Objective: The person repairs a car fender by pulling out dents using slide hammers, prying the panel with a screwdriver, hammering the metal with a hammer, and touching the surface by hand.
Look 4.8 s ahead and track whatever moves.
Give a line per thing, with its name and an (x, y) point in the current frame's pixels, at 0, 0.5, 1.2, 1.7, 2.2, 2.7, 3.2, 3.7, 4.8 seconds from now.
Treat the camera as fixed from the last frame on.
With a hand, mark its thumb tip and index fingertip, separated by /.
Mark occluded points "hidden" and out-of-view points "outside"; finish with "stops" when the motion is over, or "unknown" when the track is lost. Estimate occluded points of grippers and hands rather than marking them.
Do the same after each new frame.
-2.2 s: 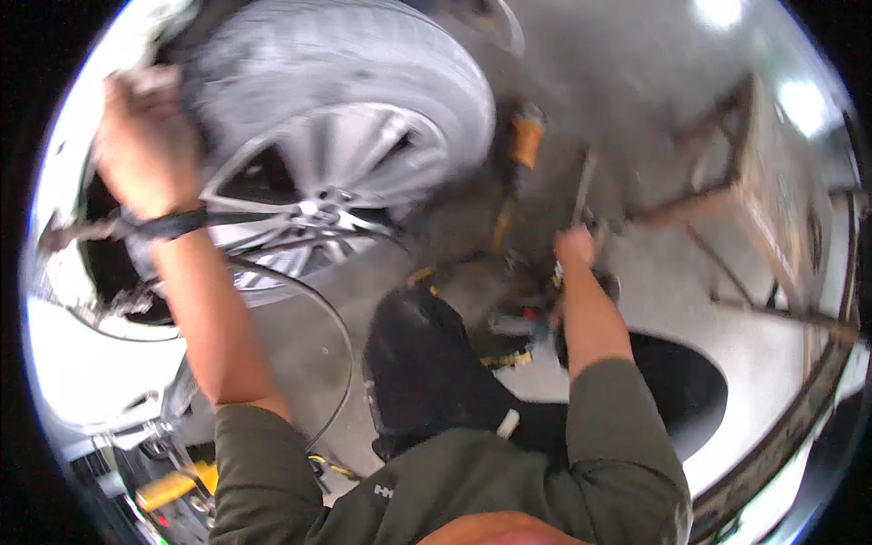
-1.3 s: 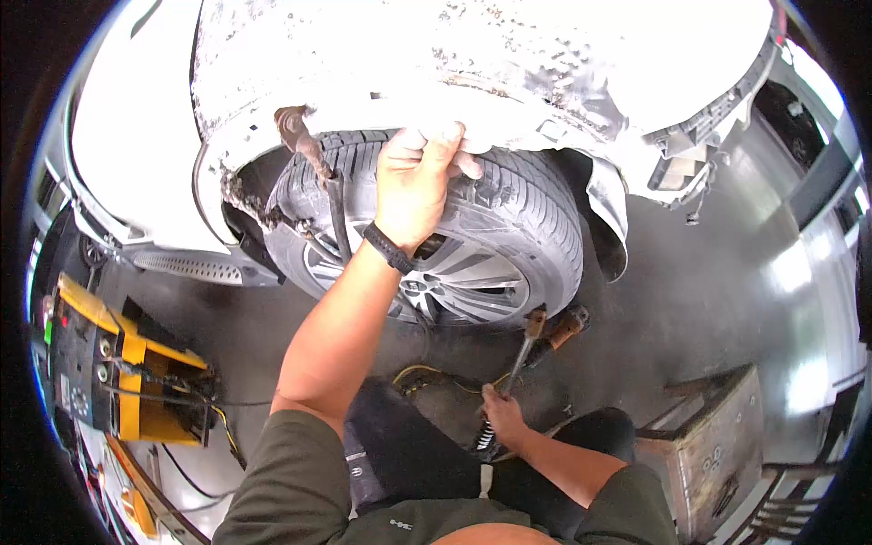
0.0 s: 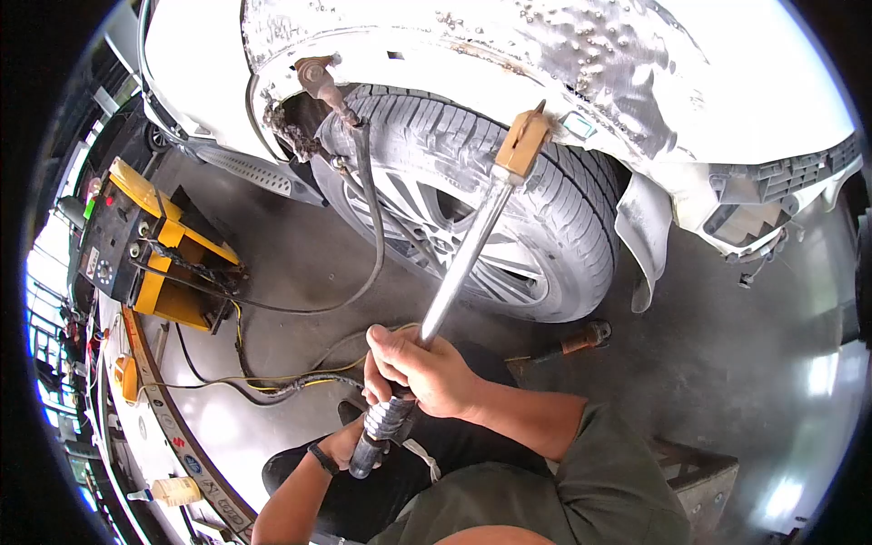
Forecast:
slide hammer dent puller with copper tip: (429, 331) (414, 322) (410, 323) (404, 323) (400, 322) (394, 324) (392, 324) (392, 326) (375, 326)
left hand: (381, 427)/(394, 427) (371, 438)/(384, 434) (360, 434)/(372, 433) (342, 422)/(359, 430) (338, 428)/(354, 429) (334, 434)/(350, 436) (332, 438)/(350, 438) (333, 439)/(351, 434) (305, 449)/(321, 447)
right hand: (377, 326)/(408, 379) (353, 323)/(389, 378) (354, 318)/(376, 384) (341, 325)/(356, 371) (339, 320)/(347, 377) (335, 323)/(345, 385) (332, 325)/(342, 384) (334, 325)/(343, 385) (304, 330)/(316, 395)

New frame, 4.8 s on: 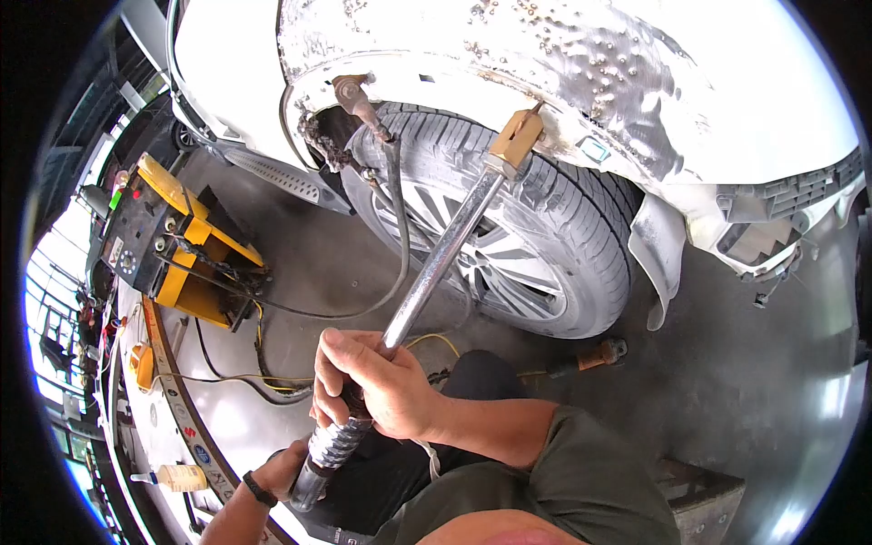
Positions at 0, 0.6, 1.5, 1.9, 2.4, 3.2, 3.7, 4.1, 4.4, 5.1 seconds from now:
slide hammer dent puller with copper tip: (398, 331) (389, 338) (404, 348) (412, 343) (420, 334) (414, 386) (460, 404) (495, 391) (498, 394) (485, 397)
left hand: (319, 446)/(336, 445) (310, 460)/(322, 457) (296, 485)/(289, 470) (287, 485)/(286, 469) (282, 467)/(295, 458) (279, 472)/(282, 454) (350, 378)/(318, 361) (424, 361)/(413, 333) (509, 213)/(502, 117) (466, 200)/(455, 102)
right hand: (335, 328)/(341, 388) (317, 332)/(326, 396) (329, 347)/(338, 409) (474, 200)/(407, 194) (377, 331)/(330, 292) (330, 432)/(323, 433) (448, 389)/(437, 391) (502, 372)/(490, 379) (507, 377)/(494, 380) (489, 375)/(476, 380)

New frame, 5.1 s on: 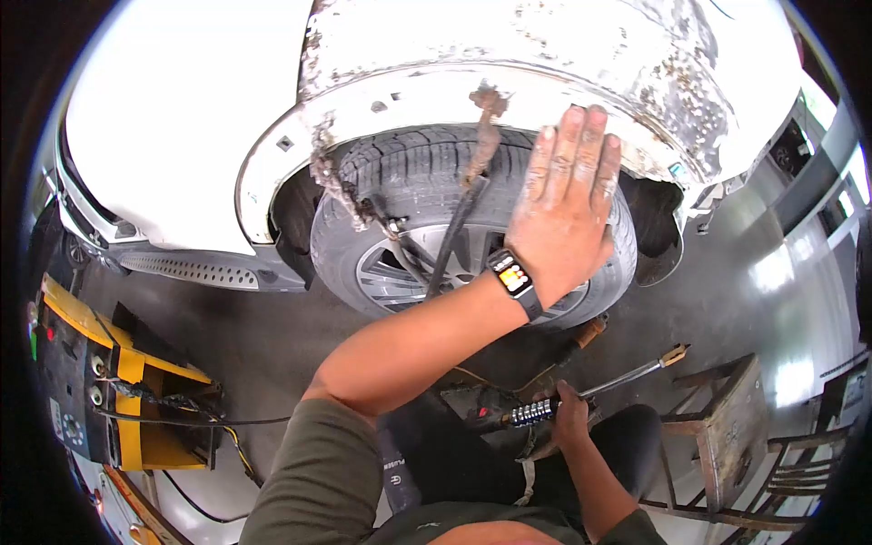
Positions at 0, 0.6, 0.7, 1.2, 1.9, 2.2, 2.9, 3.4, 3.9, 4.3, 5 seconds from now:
slide hammer dent puller with copper tip: (570, 401) (542, 424) (534, 417) (545, 406) (522, 399) (513, 401) (509, 396) (505, 398) (508, 398) (509, 396) (522, 395)
left hand: (608, 224)/(610, 136) (600, 260)/(620, 169) (613, 253)/(638, 163) (602, 249)/(634, 172) (624, 254)/(654, 196) (634, 240)/(674, 178) (621, 224)/(676, 188) (647, 234)/(679, 190) (673, 179)/(692, 167) (669, 175)/(694, 174) (668, 173)/(678, 169)
right hand: (561, 382)/(554, 392) (529, 405)/(518, 417) (519, 405)/(511, 417) (527, 396)/(520, 410) (499, 396)/(499, 411) (491, 398)/(491, 412) (489, 391)/(491, 405) (488, 394)/(488, 408) (489, 392)/(489, 407) (491, 392)/(492, 408) (505, 389)/(505, 406)

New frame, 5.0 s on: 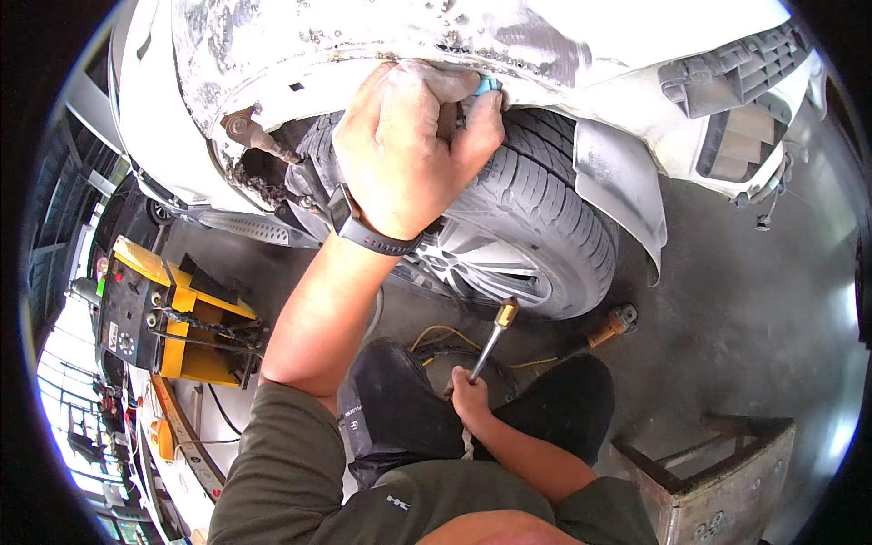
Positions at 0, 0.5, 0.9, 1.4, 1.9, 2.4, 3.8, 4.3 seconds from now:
slide hammer dent puller with copper tip: (471, 380) (533, 398) (539, 398) (493, 405) stops
left hand: (488, 96)/(462, 84) (481, 93)/(458, 87) (474, 101)/(450, 81) (421, 165)/(421, 145) (422, 163)/(424, 138) (420, 163)/(420, 141) (411, 158)/(412, 138) (424, 159)/(422, 136)
right hand: (458, 370)/(452, 386) (517, 399)/(519, 405) (527, 395)/(537, 388) (459, 115)/(497, 109) (432, 104)/(468, 110) (424, 103)/(448, 87) (455, 97)/(472, 112) (436, 101)/(459, 108)

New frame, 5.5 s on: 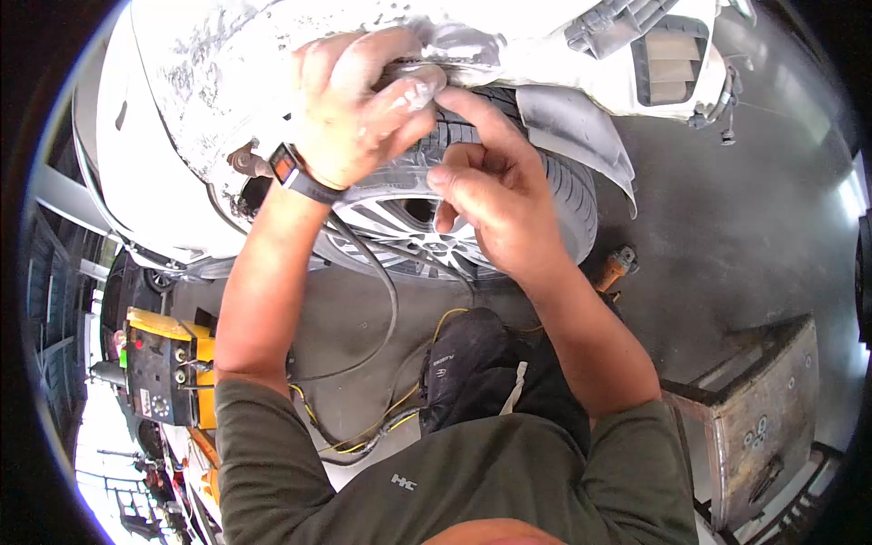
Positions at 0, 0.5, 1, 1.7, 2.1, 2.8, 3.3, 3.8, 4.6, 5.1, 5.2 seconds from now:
blue-handled pry screwdriver: hidden hidden hidden hidden hidden hidden outside (351, 320) (482, 179) (460, 176) (445, 177)
left hand: (417, 99)/(437, 82) (412, 97)/(426, 76) (419, 82)/(431, 56) (312, 403)/(303, 390) outside outside outside (262, 326)/(267, 326) (387, 147)/(379, 147) stops
right hand: (436, 176)/(437, 103) (436, 179)/(448, 102) (423, 198)/(434, 152) (394, 193)/(400, 185) (314, 269)/(338, 240) (361, 202)/(366, 197) (363, 206)/(373, 201) (433, 358)/(401, 308) (487, 189)/(476, 191) (464, 187)/(445, 188) (450, 187)/(432, 186)

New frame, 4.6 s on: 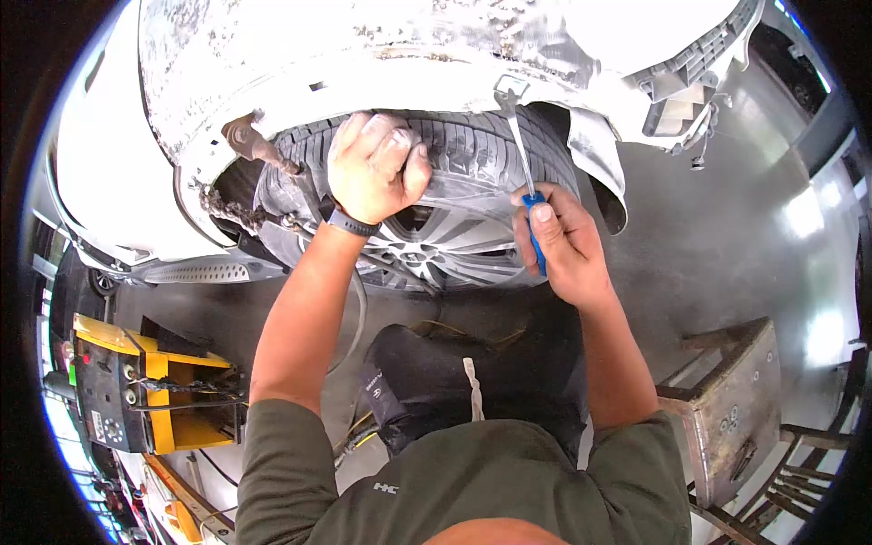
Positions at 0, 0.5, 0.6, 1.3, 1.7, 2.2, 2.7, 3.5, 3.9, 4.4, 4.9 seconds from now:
blue-handled pry screwdriver: (530, 193) (510, 187) (495, 187) (579, 173) (523, 201) (542, 189) (529, 173) (541, 175) (542, 169) (582, 181) (613, 165)
left hand: (417, 144)/(410, 143) (419, 145)/(415, 141) (417, 144)/(415, 142) (422, 146)/(412, 142) (417, 144)/(412, 143) (425, 143)/(417, 142) (426, 144)/(421, 139) (493, 102)/(505, 74) (497, 94)/(502, 77) (489, 90)/(487, 82) (495, 95)/(490, 90)
right hand: (540, 205)/(517, 205) (519, 200)/(487, 198) (505, 198)/(475, 194) (574, 191)/(571, 184) (530, 209)/(502, 218) (544, 201)/(525, 207) (515, 191)/(528, 174) (533, 194)/(533, 179) (531, 189)/(540, 166) (580, 199)/(578, 181) (610, 188)/(619, 157)

